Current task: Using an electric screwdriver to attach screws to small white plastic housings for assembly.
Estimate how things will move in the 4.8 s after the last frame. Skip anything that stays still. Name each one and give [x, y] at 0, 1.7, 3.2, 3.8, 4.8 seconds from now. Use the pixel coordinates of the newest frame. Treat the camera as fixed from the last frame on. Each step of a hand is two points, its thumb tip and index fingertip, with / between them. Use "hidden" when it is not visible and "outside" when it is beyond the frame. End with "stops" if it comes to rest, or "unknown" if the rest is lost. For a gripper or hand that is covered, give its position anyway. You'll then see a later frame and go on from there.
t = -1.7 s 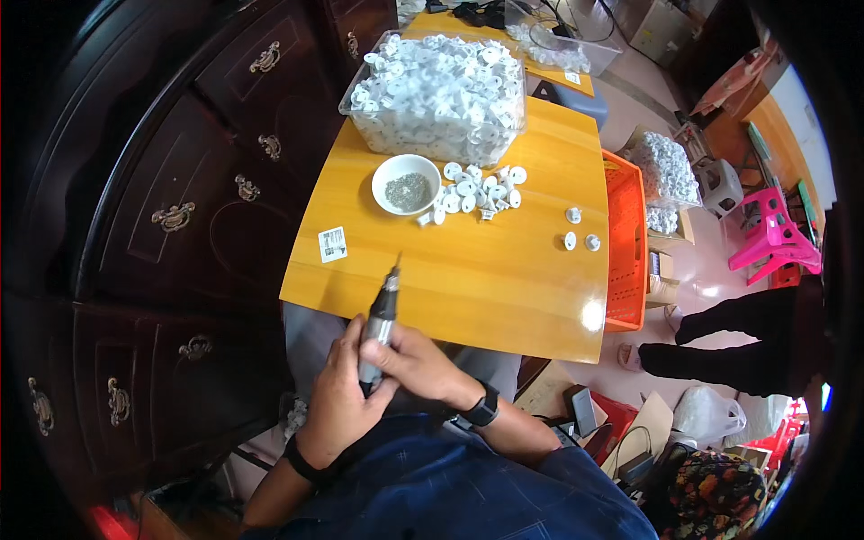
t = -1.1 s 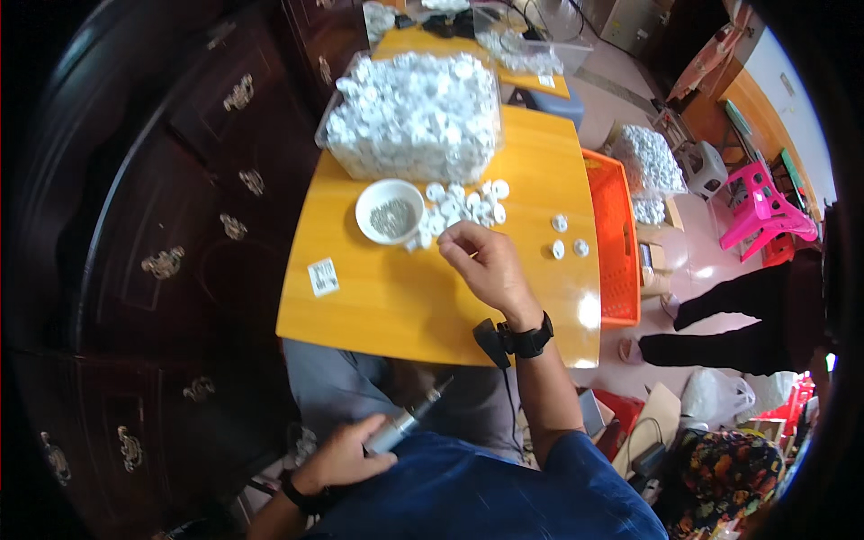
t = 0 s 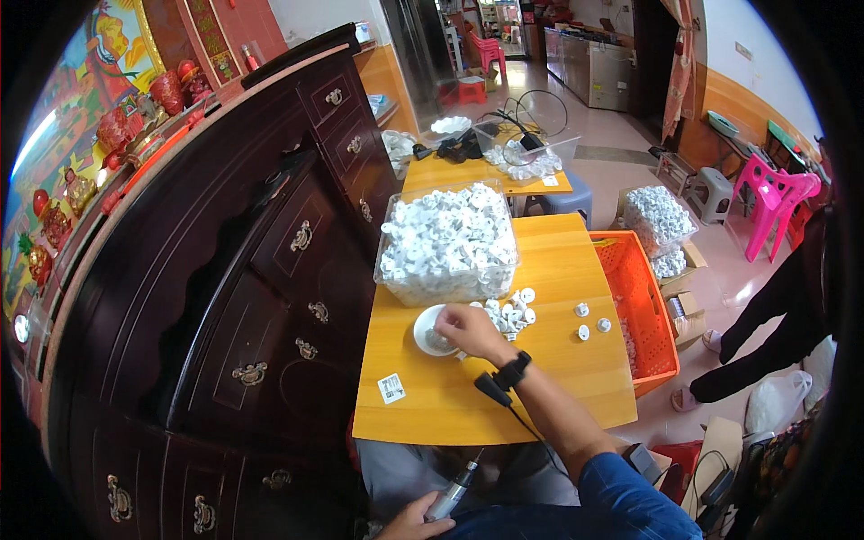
silver and black electric screwdriver: [454, 494] [462, 465] [451, 453] [469, 442] [486, 427]
small white plastic housing: hidden hidden [509, 348] [520, 365] [514, 373]
left hand: [457, 524]/[453, 501] [472, 489]/[467, 474] [464, 477]/[460, 453] [483, 468]/[476, 448] [501, 449]/[489, 436]
right hand: [440, 327]/[445, 325] [490, 407]/[487, 403] [508, 344]/[506, 337] [511, 365]/[510, 352] [511, 370]/[501, 366]

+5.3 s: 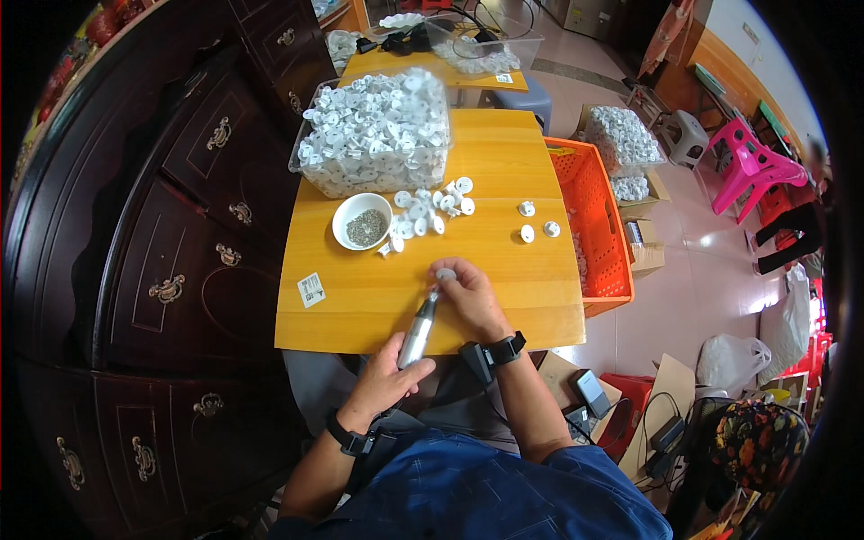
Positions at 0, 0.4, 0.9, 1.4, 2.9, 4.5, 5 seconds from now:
silver and black electric screwdriver: [416, 335] [417, 334] [414, 334] [415, 332] [361, 389] [376, 373] [369, 369]
small white plastic housing: [445, 277] [446, 276] [444, 278] [444, 277] [537, 249] stops
right hand: [440, 274]/[432, 269] [440, 275]/[432, 270] [438, 275]/[430, 272] [437, 276]/[431, 272] [367, 222]/[370, 222] [392, 300]/[390, 296] [388, 301]/[386, 296]

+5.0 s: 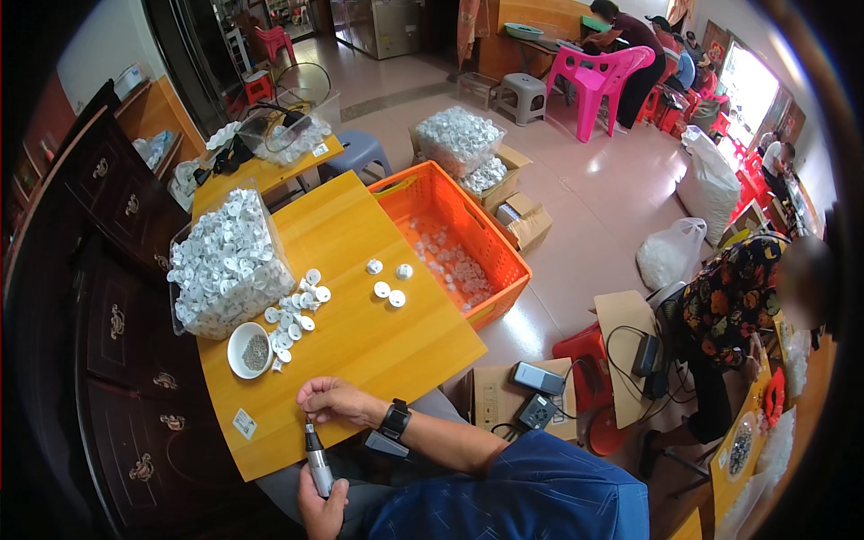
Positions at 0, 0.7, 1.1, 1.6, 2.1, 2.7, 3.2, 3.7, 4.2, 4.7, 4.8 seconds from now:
silver and black electric screwdriver: [319, 467] [312, 465] [312, 464] [317, 463] [319, 463] [320, 466] [320, 459] [322, 448] [325, 449] [338, 441] [338, 442]
small white plastic housing: [306, 323] [306, 323] [306, 323] [304, 328] [302, 333] [319, 337] [327, 362] [326, 366] [324, 363] stops
left hand: [344, 480]/[325, 467] [338, 478]/[311, 459] [339, 478]/[310, 457] [344, 477]/[314, 456] [344, 477]/[320, 459] [346, 481]/[323, 462] [345, 475]/[325, 458] [346, 466]/[328, 448] [347, 467]/[330, 449] [360, 461]/[339, 436] [358, 460]/[336, 437]
right hand: [303, 405]/[301, 402] [299, 407]/[293, 395] [312, 361]/[310, 353] [316, 325]/[316, 311] [307, 342]/[305, 323] [311, 345]/[314, 331] [318, 366]/[313, 364] [321, 370]/[316, 366] [321, 365]/[316, 363] [331, 357]/[327, 352] [329, 359]/[325, 355]

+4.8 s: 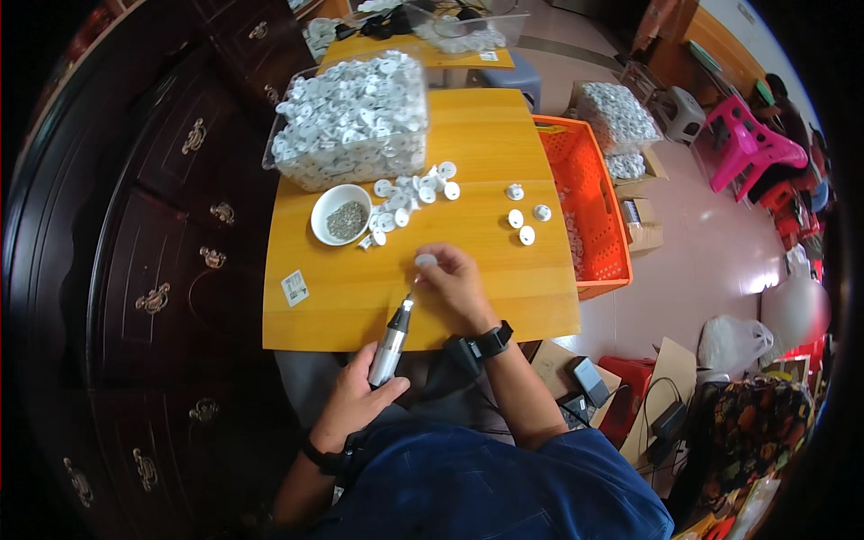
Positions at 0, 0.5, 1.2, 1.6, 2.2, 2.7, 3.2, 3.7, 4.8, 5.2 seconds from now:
silver and black electric screwdriver: [389, 351] [393, 334] [394, 335] [397, 331] [383, 336] [376, 365] [405, 355] [414, 345] stops
small white plastic housing: [425, 262] [423, 265] [423, 267] [429, 269] [412, 267] [480, 271] [455, 277] [447, 283] stops
left hand: [401, 379]/[389, 344] [412, 363]/[398, 335] [413, 363]/[399, 336] [410, 356]/[404, 341] [388, 360]/[390, 338] [383, 393]/[387, 373] [418, 385]/[414, 363] [429, 374]/[422, 356] stops
right hand: [421, 261]/[418, 255] [420, 268]/[417, 259] [419, 269]/[416, 262] [422, 272]/[419, 266] [406, 267]/[404, 261] [468, 271]/[468, 265] [451, 278]/[450, 268] [444, 280]/[442, 274] stops

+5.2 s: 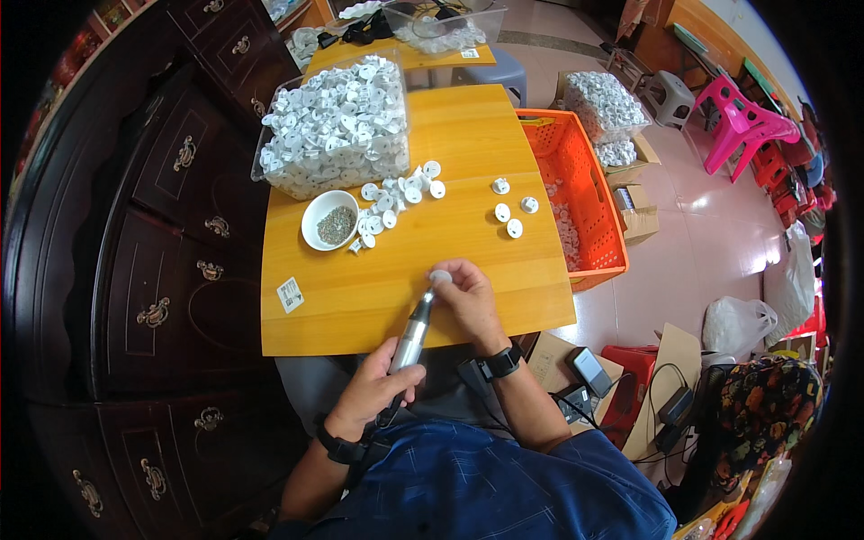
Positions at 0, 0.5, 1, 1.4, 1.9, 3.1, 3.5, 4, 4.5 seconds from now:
silver and black electric screwdriver: [410, 342] [409, 343] [406, 344] [400, 361] [389, 366] [356, 376] [357, 378] [361, 372] [371, 365]
small white plastic housing: [440, 278] [441, 278] [437, 282] [469, 254] [511, 217] stops
left hand: [422, 370]/[420, 350] [411, 361]/[424, 346] [406, 360]/[422, 350] [402, 384]/[414, 363] [394, 391]/[403, 368] [364, 401]/[370, 374] [365, 404]/[370, 377] [369, 399]/[375, 373] [379, 393]/[384, 366]
right hand: [436, 277]/[434, 270] [436, 277]/[435, 270] [431, 281]/[431, 276] [467, 272]/[466, 265] [505, 228]/[508, 210] [339, 213]/[343, 215] [335, 219]/[337, 217] [379, 235]/[380, 241] [379, 282]/[379, 284]

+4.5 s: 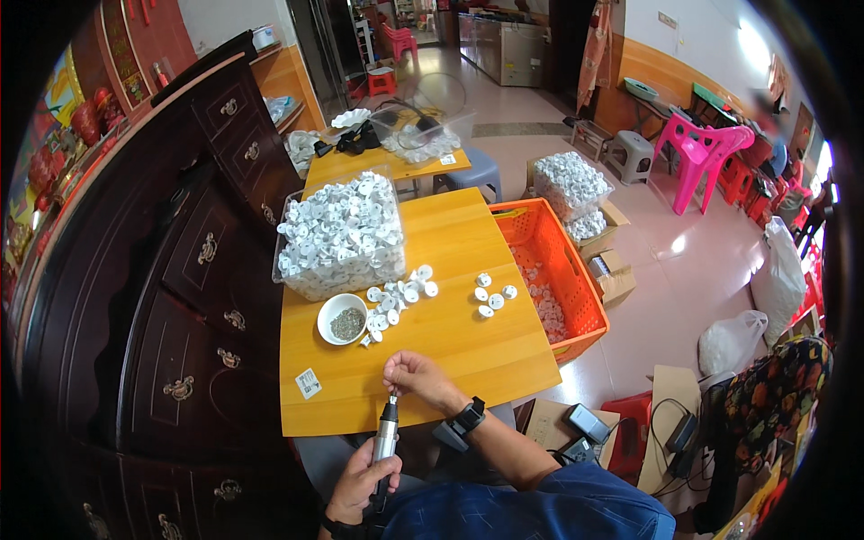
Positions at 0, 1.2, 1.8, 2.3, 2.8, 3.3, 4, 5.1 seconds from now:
silver and black electric screwdriver: [386, 439] [383, 438] [386, 439] [386, 440] [386, 436] [385, 433] [390, 431] [397, 421]
small white plastic housing: [431, 289] [431, 289] [431, 289] [431, 289] [431, 289] [431, 289] [430, 287] [439, 335]
left hand: [395, 461]/[397, 440] [400, 458]/[394, 440] [402, 461]/[397, 443] [405, 459]/[395, 441] [405, 456]/[387, 432] [406, 453]/[393, 432] [410, 452]/[395, 431] [415, 444]/[406, 429]
right hand: [387, 370]/[388, 371] [386, 372]/[386, 371] [391, 373]/[389, 371] [391, 371]/[389, 369] [394, 368]/[392, 368] [393, 370]/[391, 360] [432, 297]/[436, 285] [441, 332]/[443, 328]

